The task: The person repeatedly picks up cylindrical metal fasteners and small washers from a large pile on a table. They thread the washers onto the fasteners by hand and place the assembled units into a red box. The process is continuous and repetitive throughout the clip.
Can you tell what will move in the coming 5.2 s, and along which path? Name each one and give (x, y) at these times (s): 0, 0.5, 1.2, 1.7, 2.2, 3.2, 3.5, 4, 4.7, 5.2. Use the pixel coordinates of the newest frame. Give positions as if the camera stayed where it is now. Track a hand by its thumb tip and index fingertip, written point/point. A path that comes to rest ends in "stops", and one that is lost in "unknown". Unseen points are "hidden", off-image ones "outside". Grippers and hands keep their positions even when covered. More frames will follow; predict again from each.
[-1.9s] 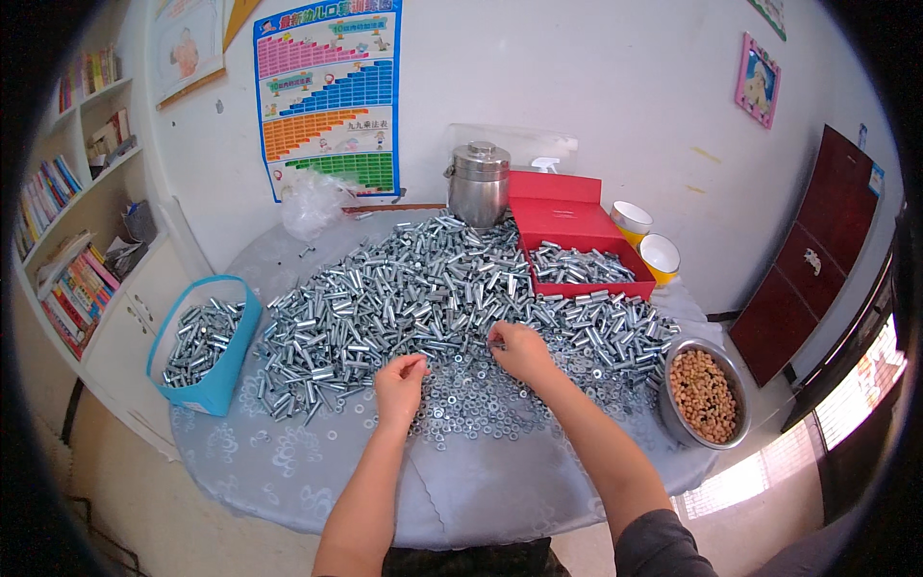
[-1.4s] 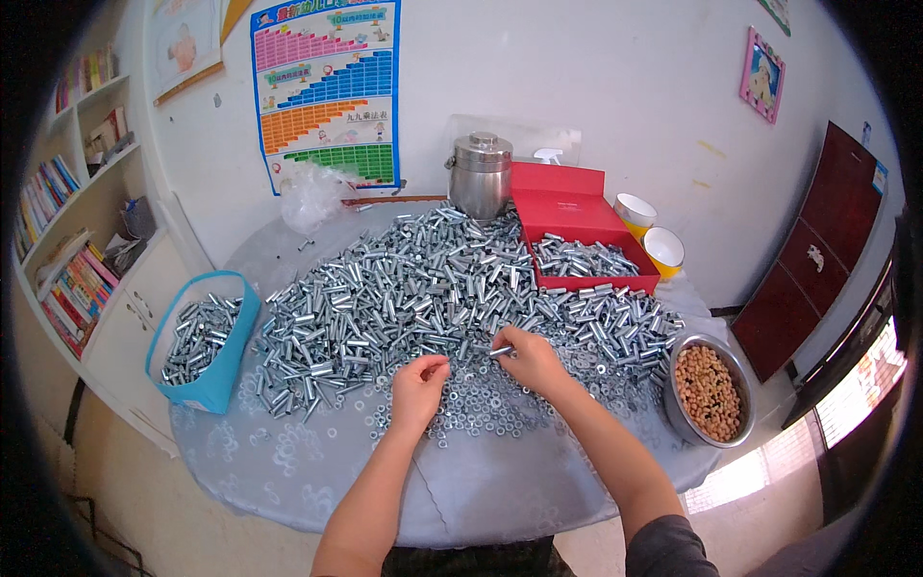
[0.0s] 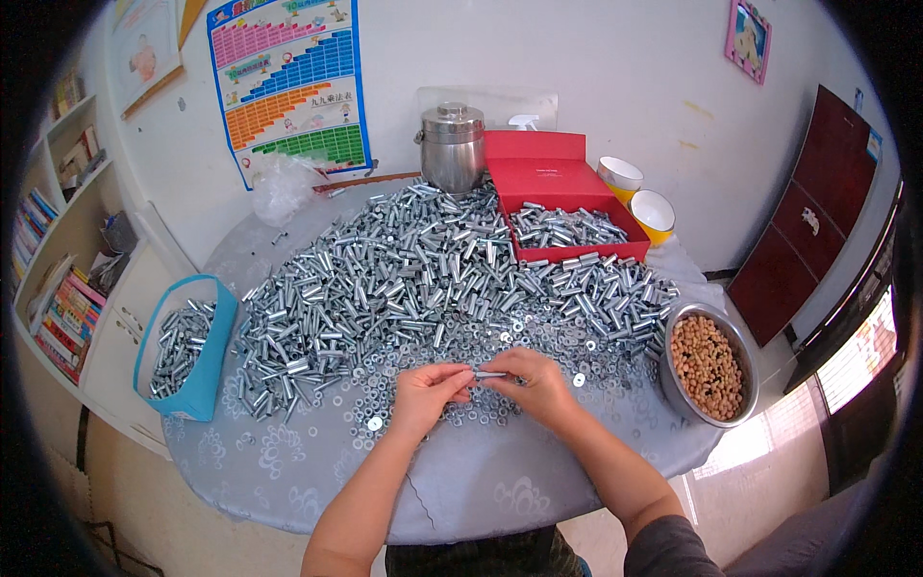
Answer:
cylindrical metal fastener: (489, 375) (456, 356) (470, 368) (474, 370) (479, 374) (480, 377) (478, 378) (448, 352) (447, 351) (473, 363)
left hand: (466, 375)/(469, 369) (440, 358)/(444, 356) (451, 365)/(456, 363) (453, 369)/(459, 369) (457, 372)/(466, 375) (459, 376)/(469, 380) (456, 374)/(466, 378) (429, 356)/(437, 358) (428, 355)/(436, 355) (450, 366)/(458, 366)
right hand: (491, 383)/(488, 367) (491, 388)/(484, 373) (496, 371)/(497, 366) (502, 366)/(499, 361) (501, 368)/(495, 355) (503, 372)/(487, 357) (501, 372)/(488, 355) (495, 383)/(489, 374) (472, 400)/(469, 391) (502, 363)/(500, 358)

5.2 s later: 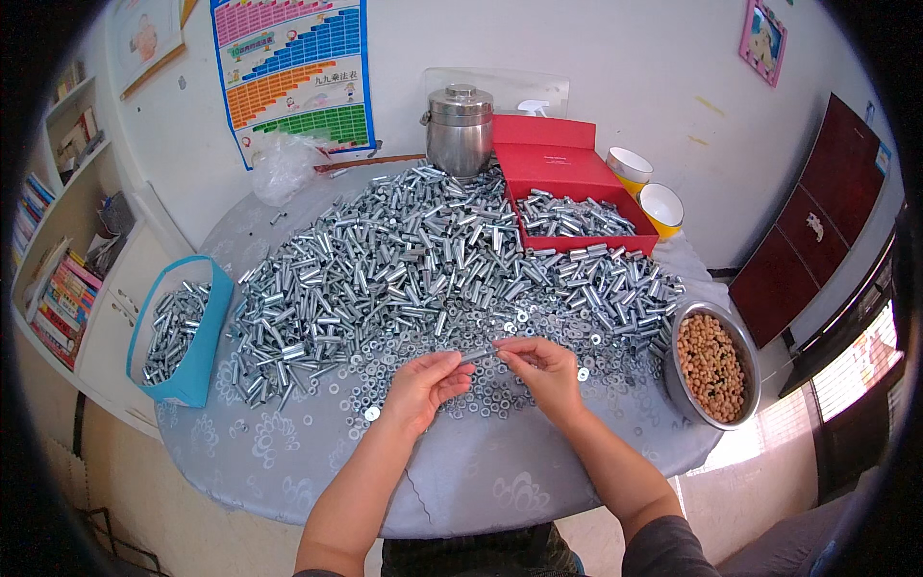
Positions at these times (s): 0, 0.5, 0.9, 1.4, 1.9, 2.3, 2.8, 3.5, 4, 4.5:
right hand: (505, 355)/(504, 349) (501, 369)/(505, 361) (511, 363)/(513, 352) (527, 380)/(525, 372) (516, 360)/(516, 354) (505, 366)/(505, 351) (518, 402)/(524, 386) (513, 366)/(512, 349) (512, 362)/(512, 367) (516, 352)/(503, 357)

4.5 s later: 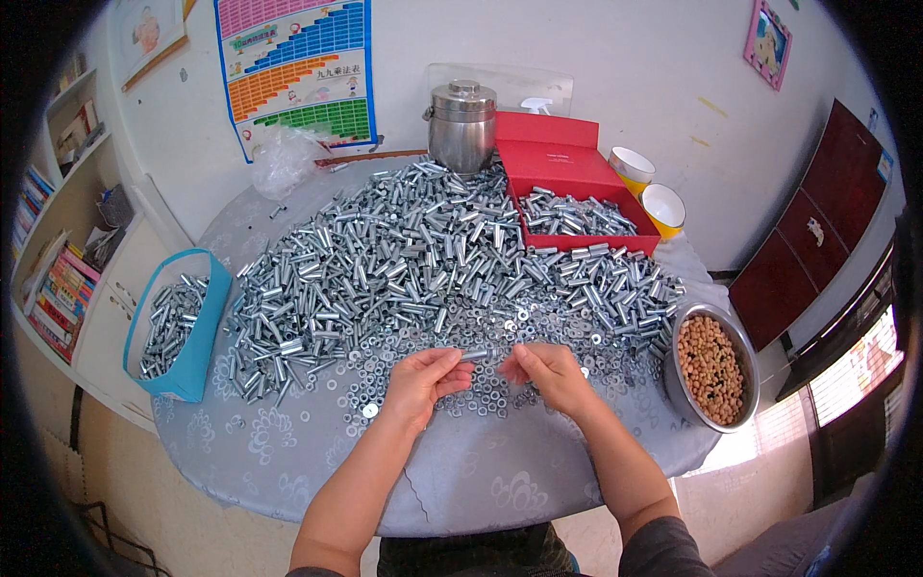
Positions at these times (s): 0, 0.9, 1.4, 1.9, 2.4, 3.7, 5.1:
cylindrical metal fastener: (475, 355) (486, 359) (554, 252) hidden hidden hidden hidden
cylindrical metal fastener: hidden hidden hidden (518, 290) (511, 309) (503, 357) (471, 352)
left hand: (453, 354)/(460, 353) (466, 356)/(470, 355) (441, 337)/(451, 337) (428, 335)/(438, 335) (449, 348)/(455, 341) (476, 366)/(490, 366) (456, 353)/(459, 354)
right hand: (517, 350)/(503, 355) (505, 363)/(497, 345) (563, 256)/(554, 256) (529, 291)/(516, 281) (505, 321)/(505, 316) (491, 372)/(484, 370) (511, 353)/(511, 344)

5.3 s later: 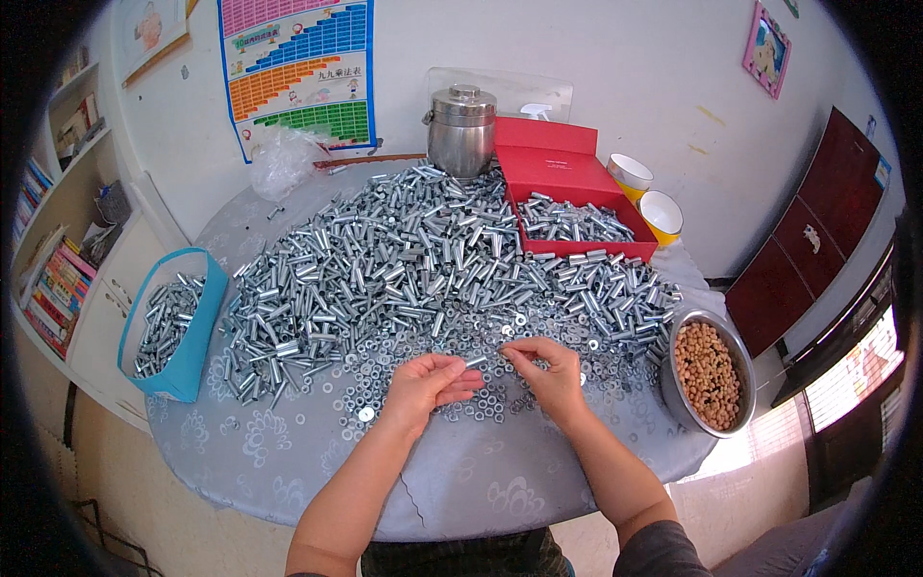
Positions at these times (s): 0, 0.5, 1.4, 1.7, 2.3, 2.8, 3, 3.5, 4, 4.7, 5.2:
cylindrical metal fastener: (475, 362) (476, 361) (474, 364) (482, 371) (472, 360) (474, 364) (479, 368) (480, 365) (475, 362) (478, 361) (551, 233)
left hand: (460, 363)/(463, 363) (458, 360)/(464, 364) (457, 362)/(461, 367) (463, 369)/(469, 374) (452, 360)/(459, 364) (457, 363)/(461, 367) (460, 365)/(465, 373) (461, 363)/(467, 370) (456, 359)/(462, 366) (467, 364)/(470, 354) (440, 344)/(445, 336)
right hand: (509, 356)/(510, 346) (498, 370)/(495, 351) (508, 367)/(513, 364) (506, 364)/(505, 360) (516, 386)/(509, 375) (511, 366)/(510, 350) (505, 372)/(503, 356) (518, 348)/(505, 364) (518, 349)/(502, 361) (497, 363)/(490, 356) (558, 240)/(556, 227)

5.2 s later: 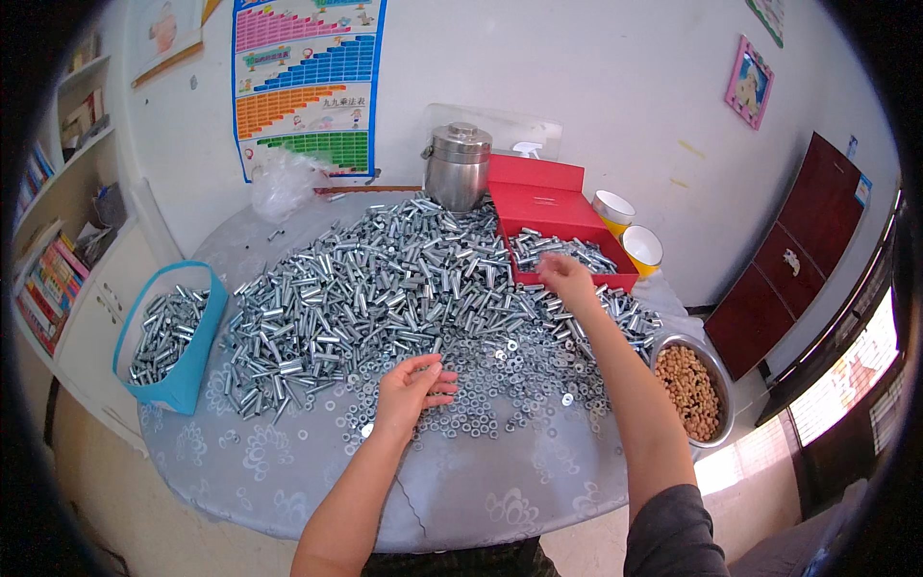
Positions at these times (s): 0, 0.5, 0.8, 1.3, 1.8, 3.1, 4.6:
cylindrical metal fastener: hidden hidden (490, 333) (485, 376) (467, 379) (461, 376) (472, 388)
small metal washer: hidden hidden hidden hidden hidden (524, 341) (496, 379)
left hand: (436, 366)/(440, 359) (433, 368)/(439, 361) (437, 369)/(443, 364) (476, 398)/(475, 386) (451, 384)/(451, 379) (448, 381)/(451, 378) (457, 389)/(460, 390)
right hand: (543, 273)/(541, 260) (514, 322)/(512, 316) (491, 337)/(491, 326) (485, 374)/(485, 376) (497, 382)/(493, 363) (528, 356)/(530, 335) (503, 378)/(500, 377)

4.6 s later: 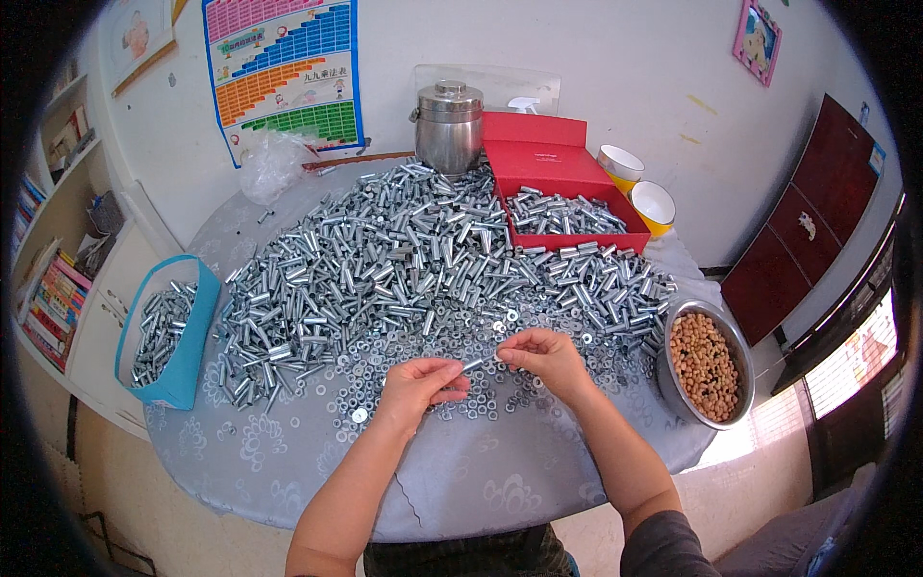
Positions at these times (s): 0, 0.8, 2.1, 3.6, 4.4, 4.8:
right hand: (504, 353)/(502, 352) (524, 366)/(519, 356) (536, 394)/(535, 390) (524, 370)/(522, 364) (518, 361)/(519, 355) (504, 359)/(506, 352)

